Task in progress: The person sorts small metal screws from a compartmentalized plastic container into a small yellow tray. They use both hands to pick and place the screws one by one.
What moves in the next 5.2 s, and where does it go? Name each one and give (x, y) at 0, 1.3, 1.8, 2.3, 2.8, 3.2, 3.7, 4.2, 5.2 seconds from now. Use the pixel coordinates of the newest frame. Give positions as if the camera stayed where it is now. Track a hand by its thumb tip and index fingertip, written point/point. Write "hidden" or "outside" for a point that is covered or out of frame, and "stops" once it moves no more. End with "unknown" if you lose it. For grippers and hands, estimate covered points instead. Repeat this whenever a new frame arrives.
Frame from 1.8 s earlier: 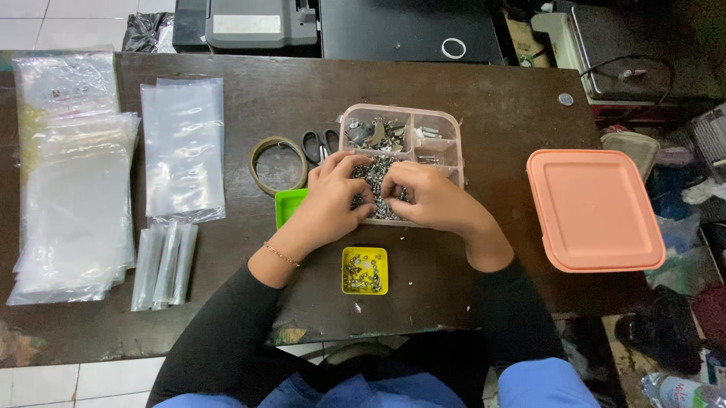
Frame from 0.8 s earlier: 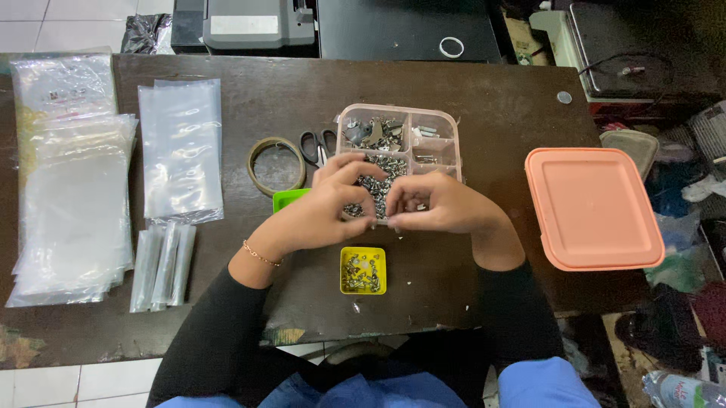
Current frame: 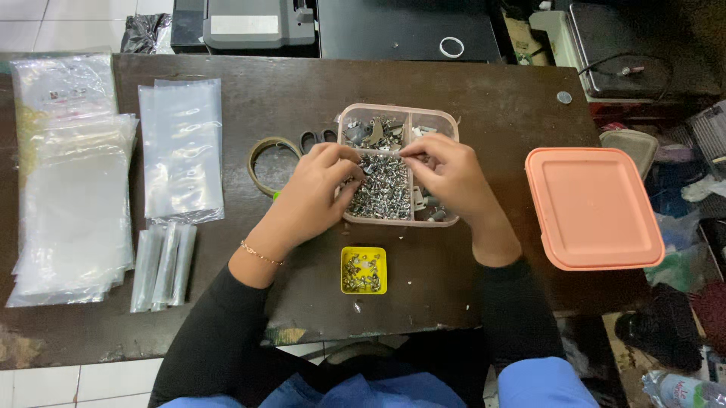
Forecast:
small metal screw: hidden hidden hidden hidden hidden hidden hidden (383, 187) (374, 266)
left hand: (354, 187)/(357, 183) (346, 191)/(357, 184) (343, 192)/(354, 187) (339, 183)/(348, 187) stops
right hand: (406, 163)/(401, 155) (385, 186)/(376, 189) (380, 202)/(380, 194) (381, 196)/(381, 194) (370, 199)/(368, 195) (372, 201)/(368, 197) (371, 199)/(371, 196) (386, 190)/(384, 181) (386, 265)/(378, 270)

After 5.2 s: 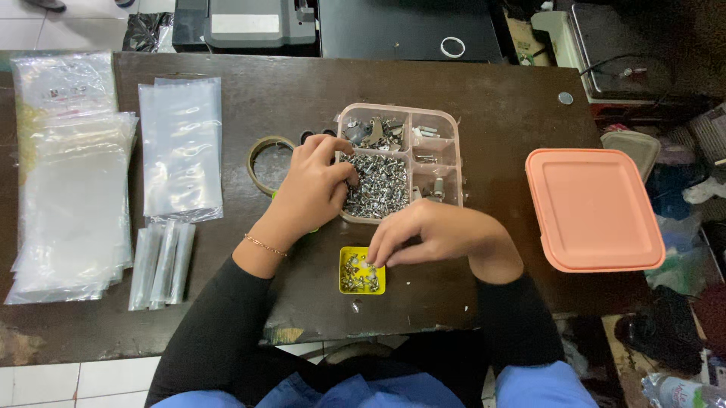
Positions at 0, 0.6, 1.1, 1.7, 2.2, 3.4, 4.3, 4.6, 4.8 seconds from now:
left hand: (339, 182)/(346, 187) (334, 180)/(342, 182) (348, 205)/(350, 202) (362, 202)/(354, 199) (364, 195)/(362, 196) (346, 206)/(347, 202) (340, 205)/(341, 202) stops
right hand: (384, 264)/(376, 270) (367, 201)/(369, 201) (386, 181)/(392, 181) (388, 182)/(392, 180) (389, 182)/(388, 180) (375, 195)/(372, 190) (369, 202)/(370, 199) (367, 199)/(373, 196) (373, 192)/(374, 190)

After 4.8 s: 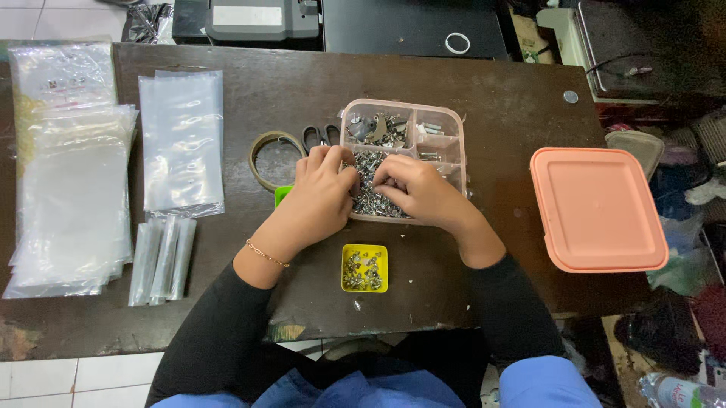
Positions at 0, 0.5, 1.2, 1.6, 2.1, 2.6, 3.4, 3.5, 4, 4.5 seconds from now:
small metal screw: hidden hidden hidden (374, 194) (376, 240) hidden hidden hidden hidden hidden
small metal screw: hidden hidden hidden hidden hidden hidden (368, 195) (368, 191) (371, 186) (387, 256)
left hand: (342, 201)/(346, 197) (344, 204)/(346, 198) (344, 204)/(347, 197) (344, 204)/(347, 199) (344, 204)/(346, 195) (356, 202)/(354, 202) (363, 200)/(359, 197) (365, 197)/(361, 195) (370, 191)/(369, 193) (386, 260)/(386, 255)
right hand: (377, 189)/(378, 187) (373, 200)/(377, 199) (371, 202)/(378, 200) (376, 196)/(381, 195) (378, 242)/(375, 239) (390, 188)/(386, 187) (392, 185)/(387, 184) (391, 184)/(386, 183) (400, 175)/(394, 171) (404, 169)/(398, 167)

